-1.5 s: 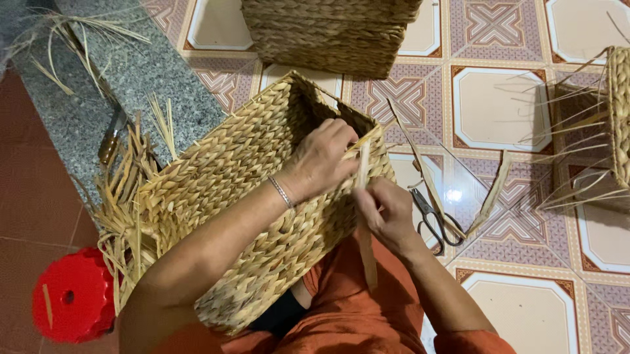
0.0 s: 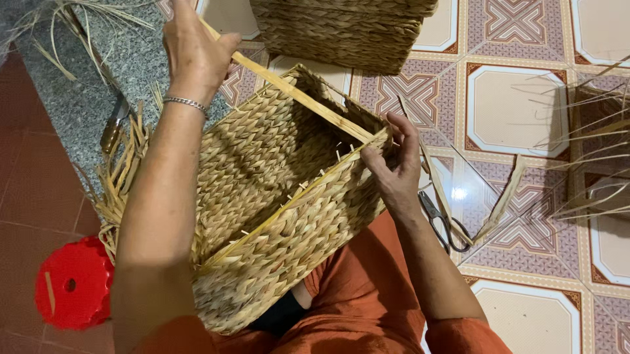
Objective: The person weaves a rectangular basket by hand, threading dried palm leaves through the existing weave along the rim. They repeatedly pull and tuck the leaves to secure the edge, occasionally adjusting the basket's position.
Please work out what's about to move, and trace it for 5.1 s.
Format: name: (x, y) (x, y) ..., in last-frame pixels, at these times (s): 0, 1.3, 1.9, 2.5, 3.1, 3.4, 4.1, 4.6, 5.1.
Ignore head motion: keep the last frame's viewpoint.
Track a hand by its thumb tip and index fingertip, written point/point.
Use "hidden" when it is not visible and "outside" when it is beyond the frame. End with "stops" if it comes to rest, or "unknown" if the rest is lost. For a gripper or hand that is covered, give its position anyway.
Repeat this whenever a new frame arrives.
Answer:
flat dried palm leaf strip: (281, 84) (325, 99) (323, 93) (335, 95) (343, 128) (369, 192) (361, 215) (357, 210) (351, 241)
left hand: (235, 34)/outside (361, 146)/(346, 82) (352, 149)/(357, 127) (359, 149)/(365, 131) (358, 155)/(366, 141) (358, 149)/(366, 138) (367, 148)/(361, 149) (349, 152)/(351, 152) (349, 163)/(344, 163)
right hand: (365, 151)/(390, 115) (363, 156)/(392, 130) (360, 158)/(372, 149) (357, 154)/(369, 153) (374, 195)/(382, 199) (393, 257)/(391, 259) (373, 217)/(369, 200) (355, 204)/(361, 217) (348, 223)/(357, 231)

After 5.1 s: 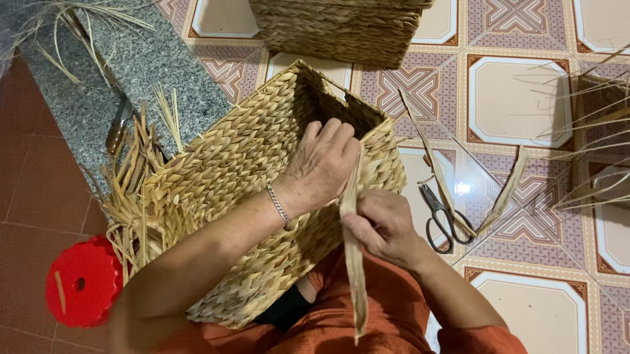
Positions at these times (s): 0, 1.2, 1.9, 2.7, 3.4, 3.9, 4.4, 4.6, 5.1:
flat dried palm leaf strip: (351, 234) (305, 82) (313, 95) (333, 107) (338, 108) (356, 194) (355, 212) (354, 213) (357, 199)
left hand: (348, 158)/(343, 158) (280, 34)/(273, 19) (319, 114)/(326, 122) (350, 154)/(352, 127) (350, 144)/(351, 142) (345, 165)/(349, 146) (348, 160)/(356, 141) (337, 155)/(345, 139) (342, 158)/(341, 147)
right hand: (348, 216)/(356, 224) (361, 142)/(374, 137) (354, 159)/(381, 110) (352, 159)/(377, 137) (344, 157)/(352, 161) (370, 248)/(370, 248) (364, 282)/(366, 267) (359, 276)/(363, 259) (350, 193)/(352, 190)

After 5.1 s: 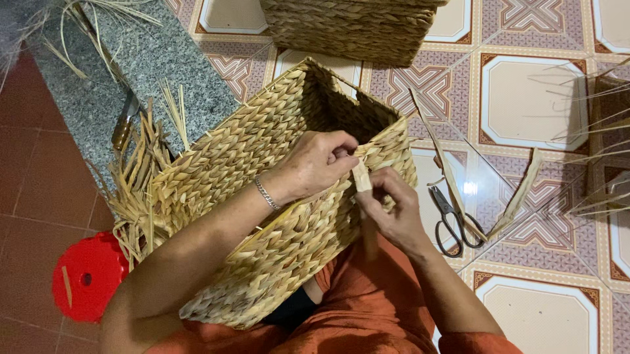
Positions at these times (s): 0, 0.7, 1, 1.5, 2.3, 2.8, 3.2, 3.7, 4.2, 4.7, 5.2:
flat dried palm leaf strip: (366, 202) (366, 165) (364, 164) (361, 205) (367, 228) (352, 245) (310, 119) (299, 109) (313, 104) (323, 118) (326, 120)
left hand: (352, 160)/(352, 149) (351, 154)/(344, 156) (353, 151)/(348, 151) (352, 141)/(350, 139) (344, 169)/(348, 163) (360, 168)/(347, 166) (325, 121)/(327, 133) (279, 77)/(237, 25) (286, 92)/(283, 99) (341, 151)/(336, 140) (347, 153)/(345, 132)
right hand: (360, 196)/(361, 193) (361, 169)/(362, 174) (363, 171)/(363, 175) (361, 167)/(366, 176) (367, 192)/(378, 206) (359, 210)/(358, 215) (368, 156)/(382, 118) (353, 169)/(387, 115) (356, 166)/(395, 116) (356, 165)/(394, 128) (352, 170)/(361, 165)

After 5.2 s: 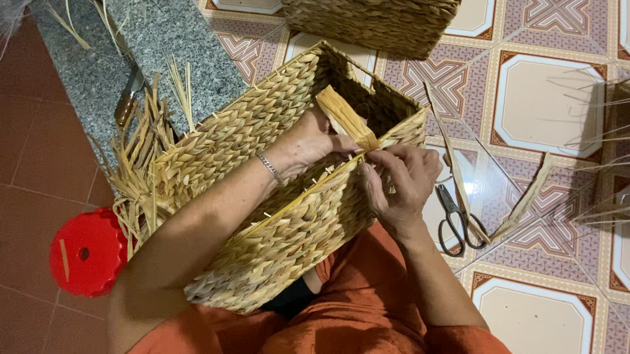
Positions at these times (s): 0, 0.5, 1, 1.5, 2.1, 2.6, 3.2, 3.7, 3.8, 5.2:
rectangular woven basket: (289, 179) (291, 179) (291, 178) (287, 176) (289, 175) (283, 171) (270, 179) (266, 173) (265, 168) (279, 173)
flat dried palm leaf strip: (340, 110) (369, 177) (366, 208) (371, 227) (352, 222) (323, 116) (295, 109) (294, 99) (298, 92) (325, 128)
left hand: (358, 146)/(357, 124) (360, 152)/(363, 140) (359, 155)/(360, 149) (348, 157)/(341, 165) (352, 173)/(345, 163) (319, 112)/(319, 118) (278, 91)/(273, 65) (263, 80)/(260, 86) (282, 87)/(290, 107) (338, 160)/(339, 131)
right hand: (364, 164)/(373, 159) (386, 220)/(391, 223) (379, 271)/(378, 260) (362, 198)/(363, 216) (345, 218)/(359, 226) (376, 319)/(373, 324) (362, 289)/(358, 290) (349, 268)/(343, 263) (347, 260)/(340, 254) (345, 170)/(357, 164)

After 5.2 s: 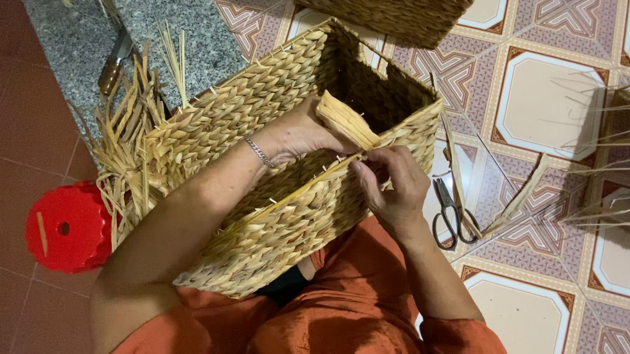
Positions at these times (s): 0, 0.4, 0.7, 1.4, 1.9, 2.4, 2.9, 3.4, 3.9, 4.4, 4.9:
flat dried palm leaf strip: (340, 116) (362, 154) (361, 199) (369, 216) (357, 218) (355, 170) (327, 109) (329, 111) (340, 124) (351, 123) (353, 136)
left hand: (349, 151)/(352, 121) (358, 150)/(364, 138) (356, 161)/(363, 142) (337, 157)/(337, 155) (346, 159)/(345, 159) (350, 136)/(339, 153) (322, 99)/(281, 50) (309, 95)/(303, 95) (345, 153)/(347, 136) (352, 154)/(361, 135) (347, 152)/(354, 139)
right hand: (357, 162)/(371, 157) (370, 203)/(374, 209) (375, 255)/(377, 250) (359, 190)/(368, 212) (356, 207)/(363, 225) (387, 159)/(384, 148) (368, 177)/(367, 161) (364, 177)/(359, 163) (368, 179)/(361, 161) (361, 178)/(365, 163) (360, 184)/(366, 192)

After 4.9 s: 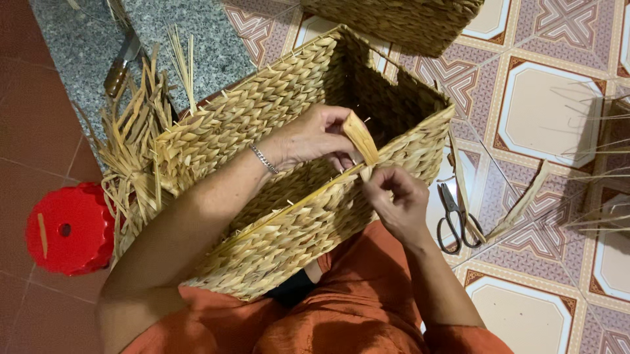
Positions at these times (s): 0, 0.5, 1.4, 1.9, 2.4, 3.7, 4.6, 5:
flat dried palm leaf strip: (359, 136) (360, 207) (356, 214) (343, 209) (319, 117) (340, 141) (347, 143) (344, 144)
left hand: (354, 151)/(360, 139) (352, 174)/(362, 159) (352, 167)/(342, 170) (357, 168)/(349, 165) (338, 131)/(325, 104) (341, 164)/(350, 141) (346, 163)/(358, 148) (344, 162)/(357, 146)
right hand: (366, 182)/(372, 190) (370, 261)/(368, 259) (352, 202)/(371, 223) (366, 198)/(368, 212) (365, 153)/(374, 147) (369, 183)/(357, 167) (365, 179)/(356, 168) (357, 186)/(350, 173)

